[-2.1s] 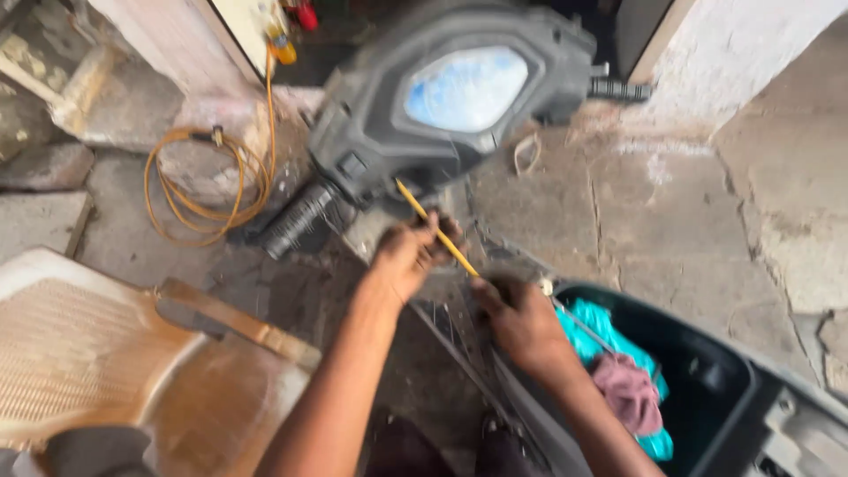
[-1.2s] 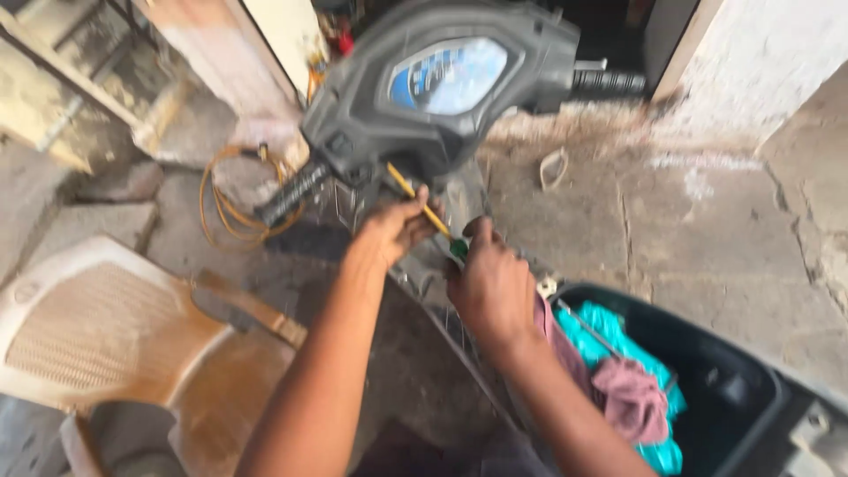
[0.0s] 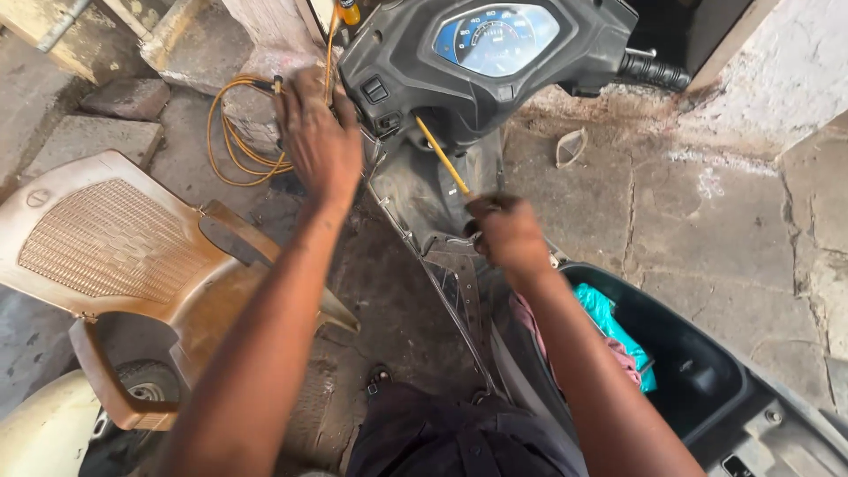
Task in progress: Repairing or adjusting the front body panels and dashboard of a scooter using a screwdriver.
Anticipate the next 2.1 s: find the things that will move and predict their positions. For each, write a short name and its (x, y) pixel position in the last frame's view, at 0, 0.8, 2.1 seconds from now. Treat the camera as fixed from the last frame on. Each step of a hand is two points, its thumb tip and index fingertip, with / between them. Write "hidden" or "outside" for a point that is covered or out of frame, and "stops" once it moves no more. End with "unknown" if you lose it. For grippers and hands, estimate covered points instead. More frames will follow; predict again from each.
left hand: (343, 92)/(325, 84) (345, 77)/(332, 64) (355, 67)/(342, 59)
right hand: (472, 202)/(476, 209) (468, 215)/(473, 234) (489, 195)/(483, 224)

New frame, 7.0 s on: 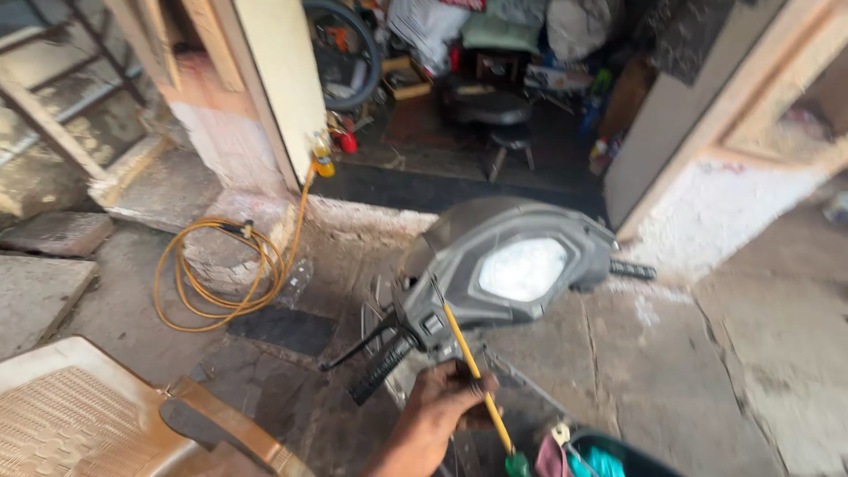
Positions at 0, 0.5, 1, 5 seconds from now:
yellow screwdriver with green handle: (480, 382) (483, 399) (487, 391) (610, 416)
left hand: (484, 380)/(488, 383) (485, 388)/(495, 387) (497, 378)/(503, 382) (521, 389)/(519, 389)

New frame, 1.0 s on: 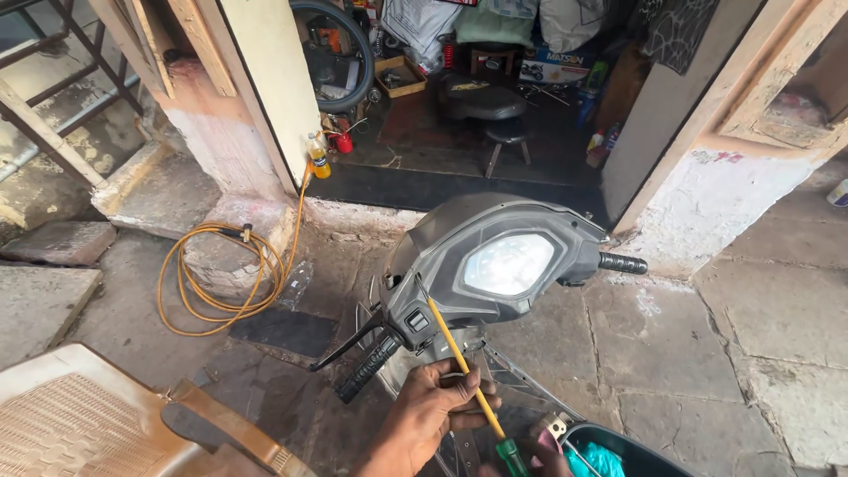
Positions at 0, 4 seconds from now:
yellow screwdriver with green handle: (474, 384) (605, 404)
left hand: (477, 372)/(484, 376) (517, 380)/(515, 380)
right hand: (496, 462)/(515, 442) (647, 426)/(647, 416)

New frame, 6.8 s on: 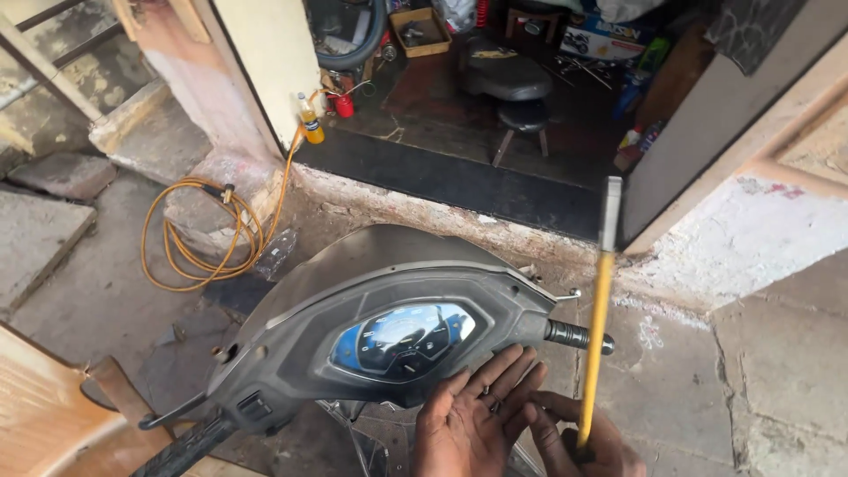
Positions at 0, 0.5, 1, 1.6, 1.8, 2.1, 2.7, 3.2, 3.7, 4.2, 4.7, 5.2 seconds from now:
yellow screwdriver with green handle: (596, 338) (485, 350) (423, 237) (401, 206) (399, 209) (393, 211) (385, 213) (408, 178) (428, 116) (414, 113) (406, 125) (404, 113)
left hand: (458, 367)/(514, 352) (431, 380)/(474, 340) (368, 341)/(401, 329) (361, 284)/(360, 278) (369, 282)/(375, 276) (376, 286)/(379, 276) (380, 282)/(384, 272) (389, 277)/(388, 270) (389, 278)/(390, 273) (388, 277)/(391, 265) (389, 274)/(391, 270) (400, 273)/(399, 265)
right hand: (536, 413)/(543, 404) (474, 419)/(484, 391) (424, 346)/(438, 347) (397, 269)/(413, 284) (394, 268)/(413, 286) (393, 271)/(417, 286) (389, 270)/(412, 284) (473, 148)/(444, 213) (435, 34)/(442, 110) (400, 60)/(419, 122) (396, 74)/(413, 130) (397, 58)/(405, 107)

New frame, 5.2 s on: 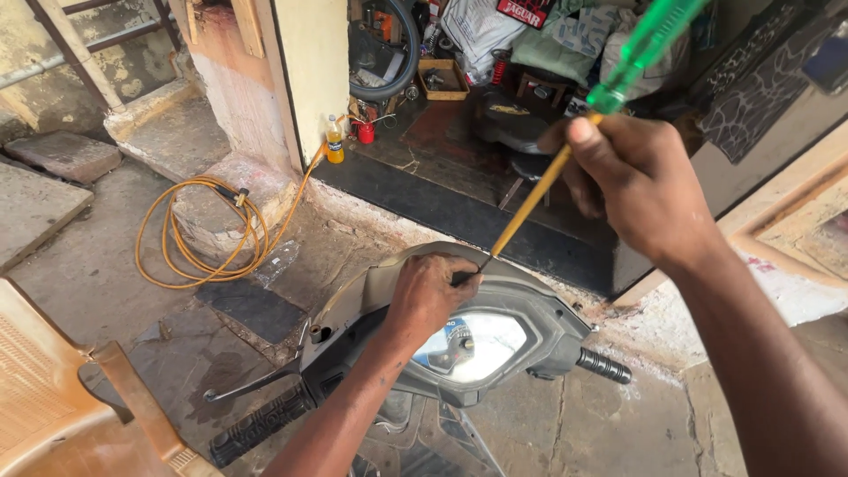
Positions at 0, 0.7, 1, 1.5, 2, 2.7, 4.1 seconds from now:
yellow screwdriver with green handle: (563, 156) (554, 151) (556, 148) (564, 160) (555, 157) (612, 207) outside
left hand: (480, 279)/(476, 273) (541, 238)/(511, 247) (537, 229)/(525, 221) (538, 228)/(533, 219) (533, 226)/(517, 227) (537, 247)/(516, 243) outside
right hand: (579, 120)/(556, 151) (519, 170)/(522, 157) (529, 186)/(537, 178) (544, 194)/(541, 171) (633, 53)/(681, 64) (731, 102)/(693, 127) outside

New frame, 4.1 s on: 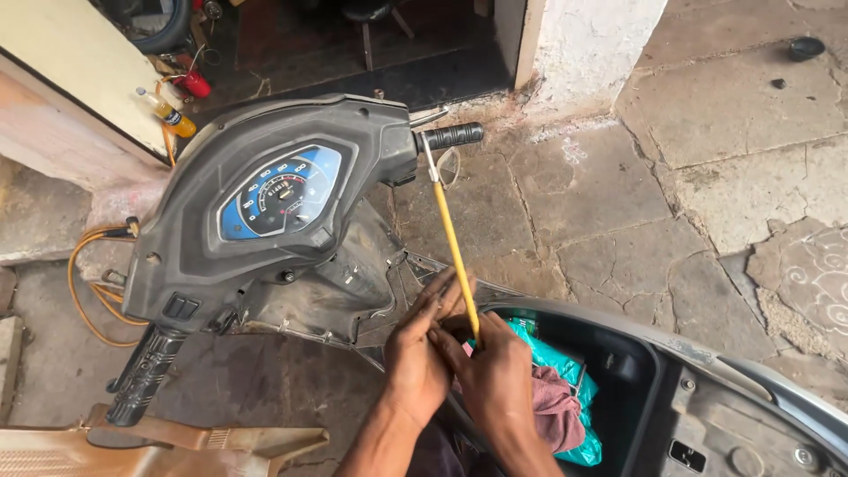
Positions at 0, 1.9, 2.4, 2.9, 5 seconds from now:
yellow screwdriver with green handle: (457, 258) hidden hidden hidden (453, 230)
small dark screw: hidden (417, 241) (402, 231) (404, 224) hidden
left hand: (433, 296)/(455, 268) (409, 214)/(418, 215) (396, 204)/(404, 205) (397, 198)/(406, 197) (395, 235)/(400, 230)

